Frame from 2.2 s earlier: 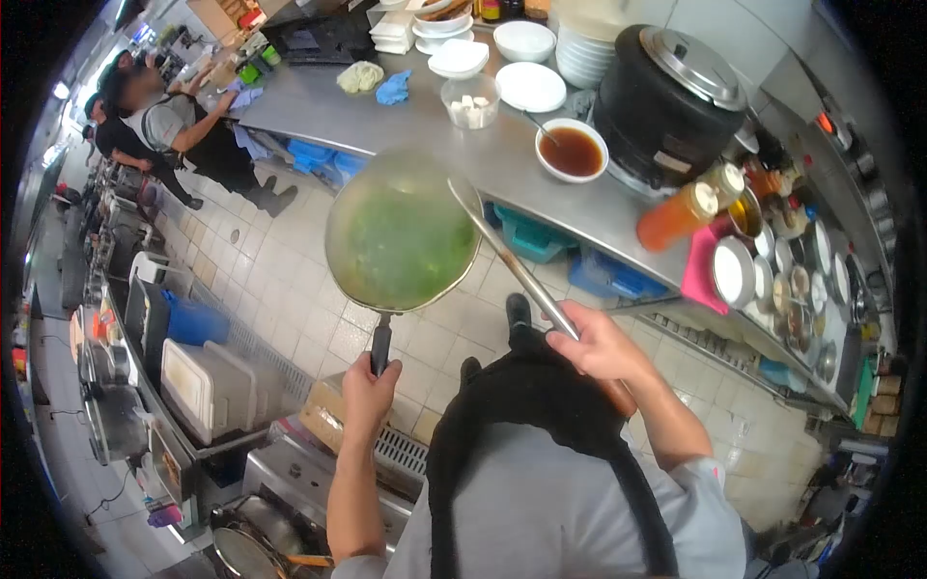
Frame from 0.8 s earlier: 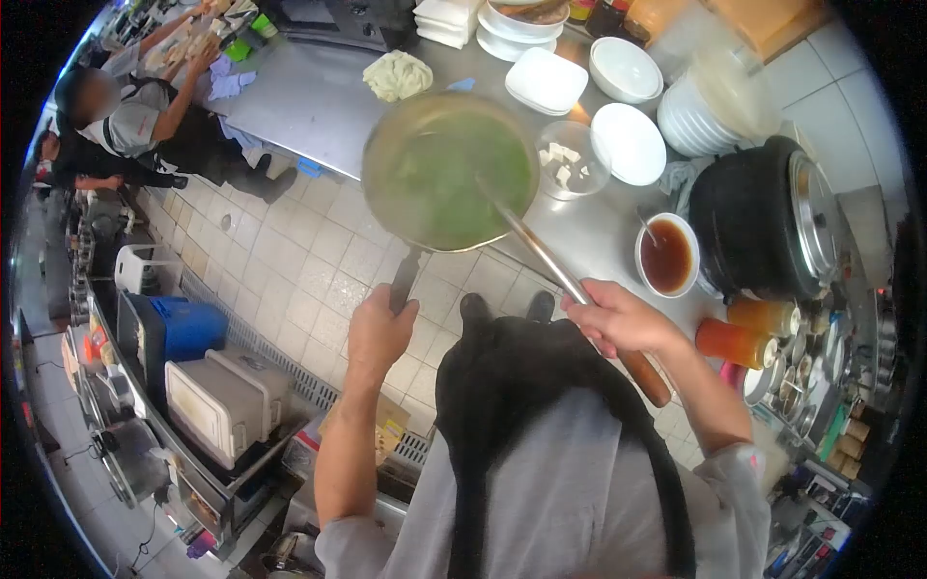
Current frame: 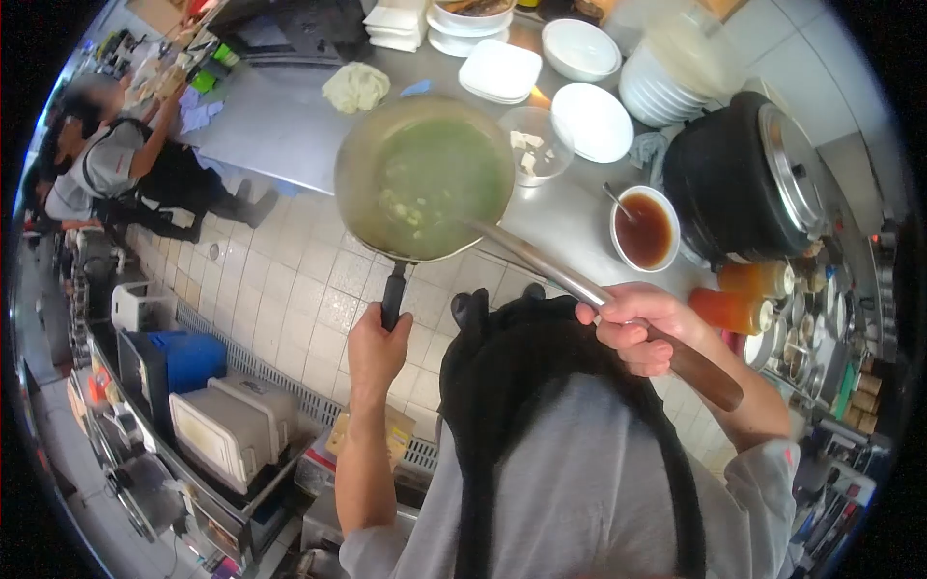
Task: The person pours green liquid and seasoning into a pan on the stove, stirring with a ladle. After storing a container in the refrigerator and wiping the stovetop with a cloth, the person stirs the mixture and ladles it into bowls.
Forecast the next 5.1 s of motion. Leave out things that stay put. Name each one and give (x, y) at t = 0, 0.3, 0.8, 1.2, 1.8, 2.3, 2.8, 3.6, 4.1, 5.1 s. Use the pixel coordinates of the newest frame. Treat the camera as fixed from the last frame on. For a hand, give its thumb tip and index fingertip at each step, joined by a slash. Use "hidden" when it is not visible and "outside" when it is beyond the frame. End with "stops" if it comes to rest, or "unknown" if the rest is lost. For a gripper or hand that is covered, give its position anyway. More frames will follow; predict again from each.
metal pan with black handle: (424, 182) (432, 176) (421, 173) (417, 179) (389, 188) (372, 192) (376, 191) (372, 196) (368, 196) (381, 189)
long metal ladle with wooden grip: (545, 263) (564, 257) (595, 232) (619, 210) (569, 224) (578, 221) (528, 202) (453, 256) (457, 269) (575, 200)
left hand: (408, 316)/(390, 326) (406, 311)/(388, 320) (400, 306)/(384, 313) (394, 312)/(377, 321) (381, 328)/(365, 337) (367, 327)/(353, 337) (364, 326)/(350, 338) (366, 328)/(353, 338) (370, 328)/(357, 340) (373, 322)/(358, 329)
right hand: (607, 310)/(589, 319) (615, 312)/(598, 315) (655, 309)/(636, 306) (650, 282)/(634, 276) (607, 309)/(599, 303) (615, 311)/(612, 298) (591, 309)/(578, 298) (519, 313)/(514, 311) (539, 318)/(531, 323) (624, 285)/(609, 278)

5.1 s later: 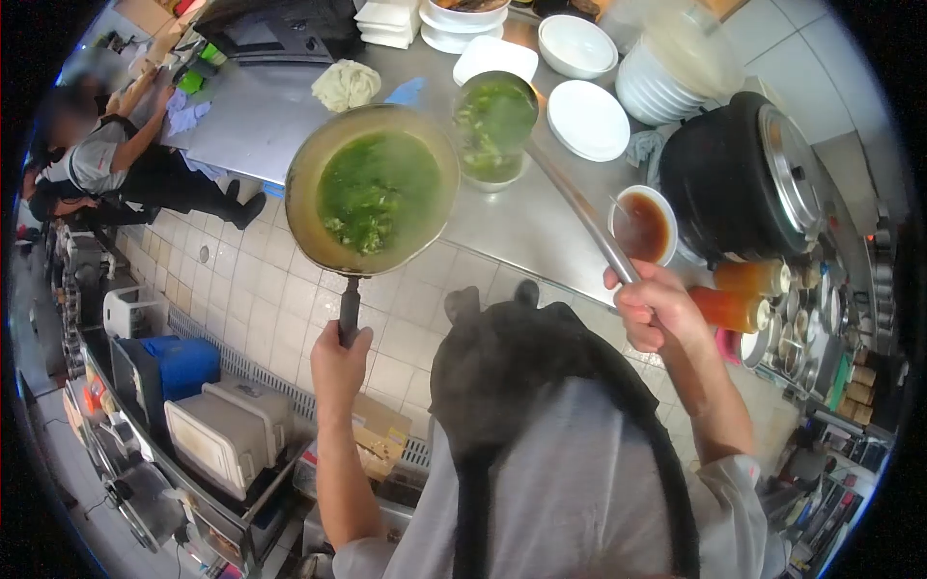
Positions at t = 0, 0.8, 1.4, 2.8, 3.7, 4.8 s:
metal pan with black handle: (372, 193) (376, 186) (362, 192) (370, 185) (366, 171) (388, 165)
long metal ladle with wooden grip: (577, 206) (581, 207) (499, 232) (491, 254) (578, 202) (553, 202)
left hand: (367, 331)/(353, 338) (367, 328)/(354, 341) (366, 331)/(350, 345) (368, 325)/(351, 338) (357, 307)/(345, 317) (366, 315)/(352, 325)
right hand: (627, 293)/(611, 286) (629, 305)/(612, 292) (550, 307)/(546, 301) (571, 321)/(553, 321) (629, 286)/(615, 281) (595, 285)/(582, 276)

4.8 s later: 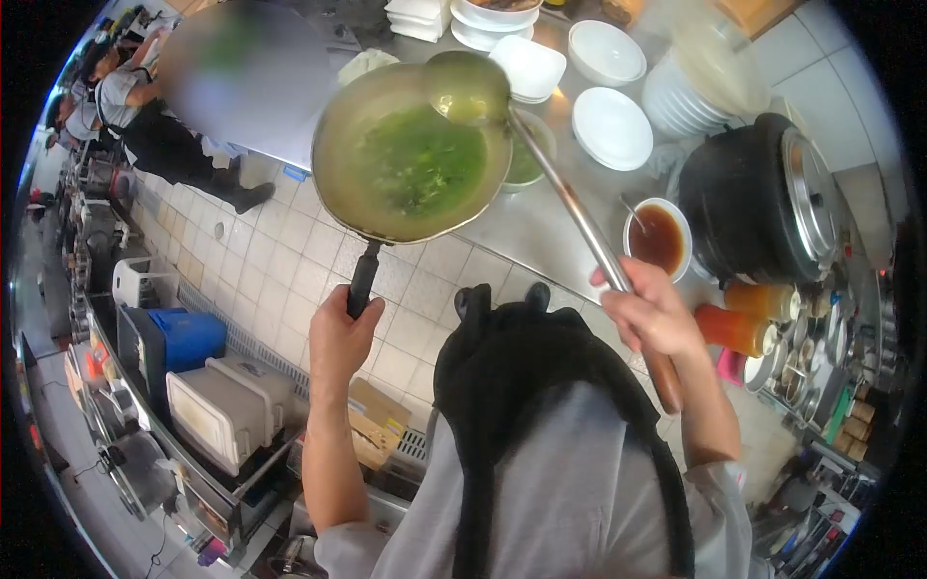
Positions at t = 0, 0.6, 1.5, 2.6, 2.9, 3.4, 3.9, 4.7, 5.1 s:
metal pan with black handle: (411, 156) (399, 159) (390, 158) (387, 156) (389, 155) (403, 137) (404, 147) (390, 157) (394, 152)
long metal ladle with wooden grip: (572, 207) (509, 226) (480, 264) (592, 212) (598, 229) (604, 226) (580, 216) (530, 213) (488, 248)
left hand: (377, 303)/(362, 312) (372, 306)/(355, 313) (370, 298)/(353, 306) (359, 295)/(344, 303) (359, 295)/(345, 304) (366, 288)/(350, 297) (366, 294)/(349, 306) stops
right hand: (607, 294)/(594, 283) (593, 317)/(597, 298) (563, 334)/(546, 336) (624, 303)/(613, 296) (613, 314)/(606, 304) (644, 312)/(627, 307) (623, 341)/(614, 326) (561, 303)/(559, 292) (546, 343)/(538, 335)

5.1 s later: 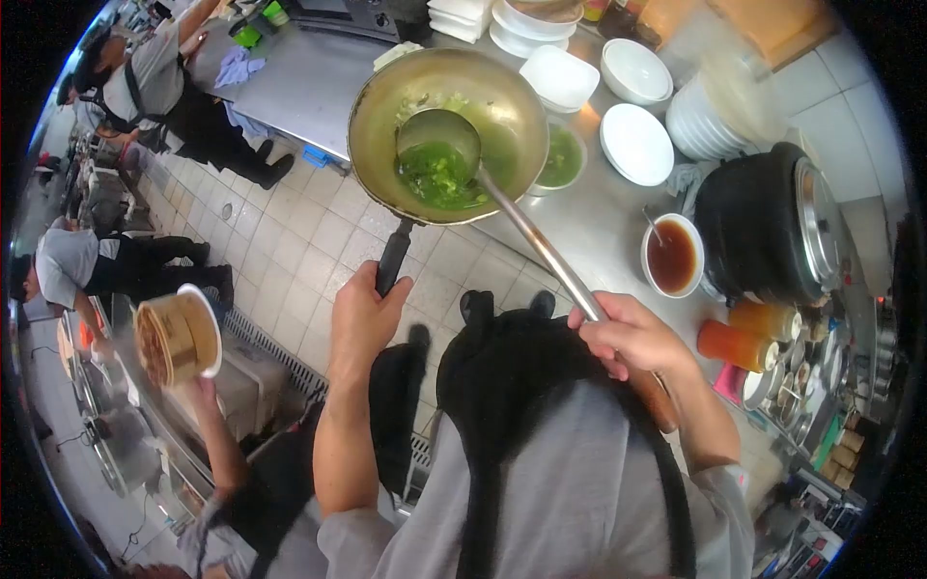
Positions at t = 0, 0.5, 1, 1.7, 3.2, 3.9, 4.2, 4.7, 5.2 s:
metal pan with black handle: (448, 139) (436, 146) (423, 154) (420, 150) (668, 269) (772, 448) (788, 467) (765, 505) (768, 500)
long metal ladle with wooden grip: (537, 239) (540, 248) (584, 225) (628, 220) (699, 358) (742, 507) (752, 523) (734, 536) (758, 532)
left hand: (406, 282)/(386, 288) (406, 287)/(387, 291) (398, 290)/(384, 294) (391, 284)/(375, 291) (553, 380)/(536, 368) (725, 484)/(727, 466) (757, 485)/(765, 463) (756, 495)/(761, 485) (759, 497)/(762, 489)
right hand: (587, 332)/(578, 326) (621, 330)/(606, 330) (652, 320)/(632, 317) (653, 312)/(642, 305) (684, 449)/(691, 438) (703, 543)/(708, 537) (712, 550)/(716, 548) (706, 557)/(708, 555) (737, 551)/(741, 547)

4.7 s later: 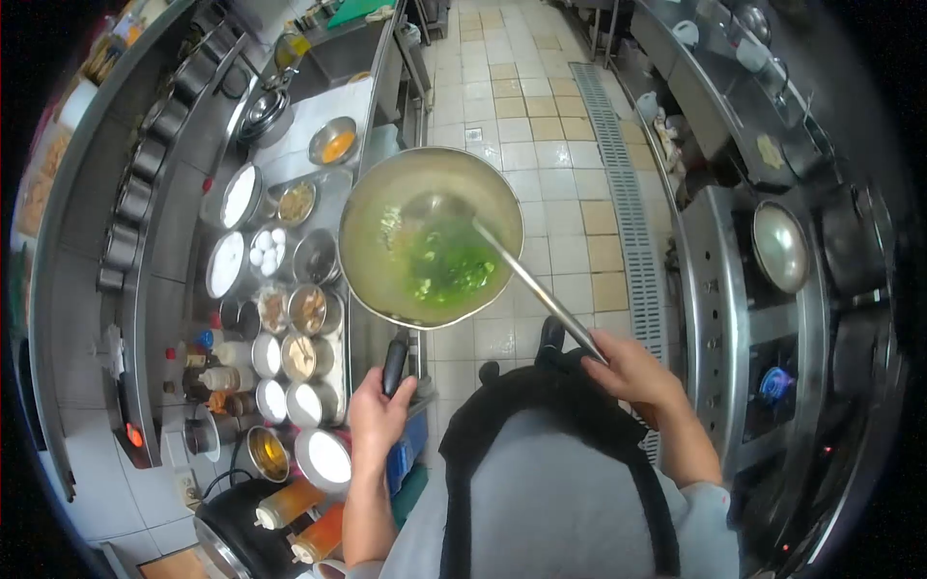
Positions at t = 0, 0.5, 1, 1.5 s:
metal pan with black handle: (430, 240) (447, 138) (435, 53) (456, 11)
long metal ladle with wooden grip: (527, 279) (505, 120) (476, 39) (495, 0)
left hand: (411, 383)/(392, 389) (440, 227)/(424, 238) (414, 98)/(404, 105) (439, 40)/(431, 47)
right hand: (591, 366)/(589, 344) (566, 162)/(554, 148) (508, 54)/(508, 53) (515, 12)/(514, 15)

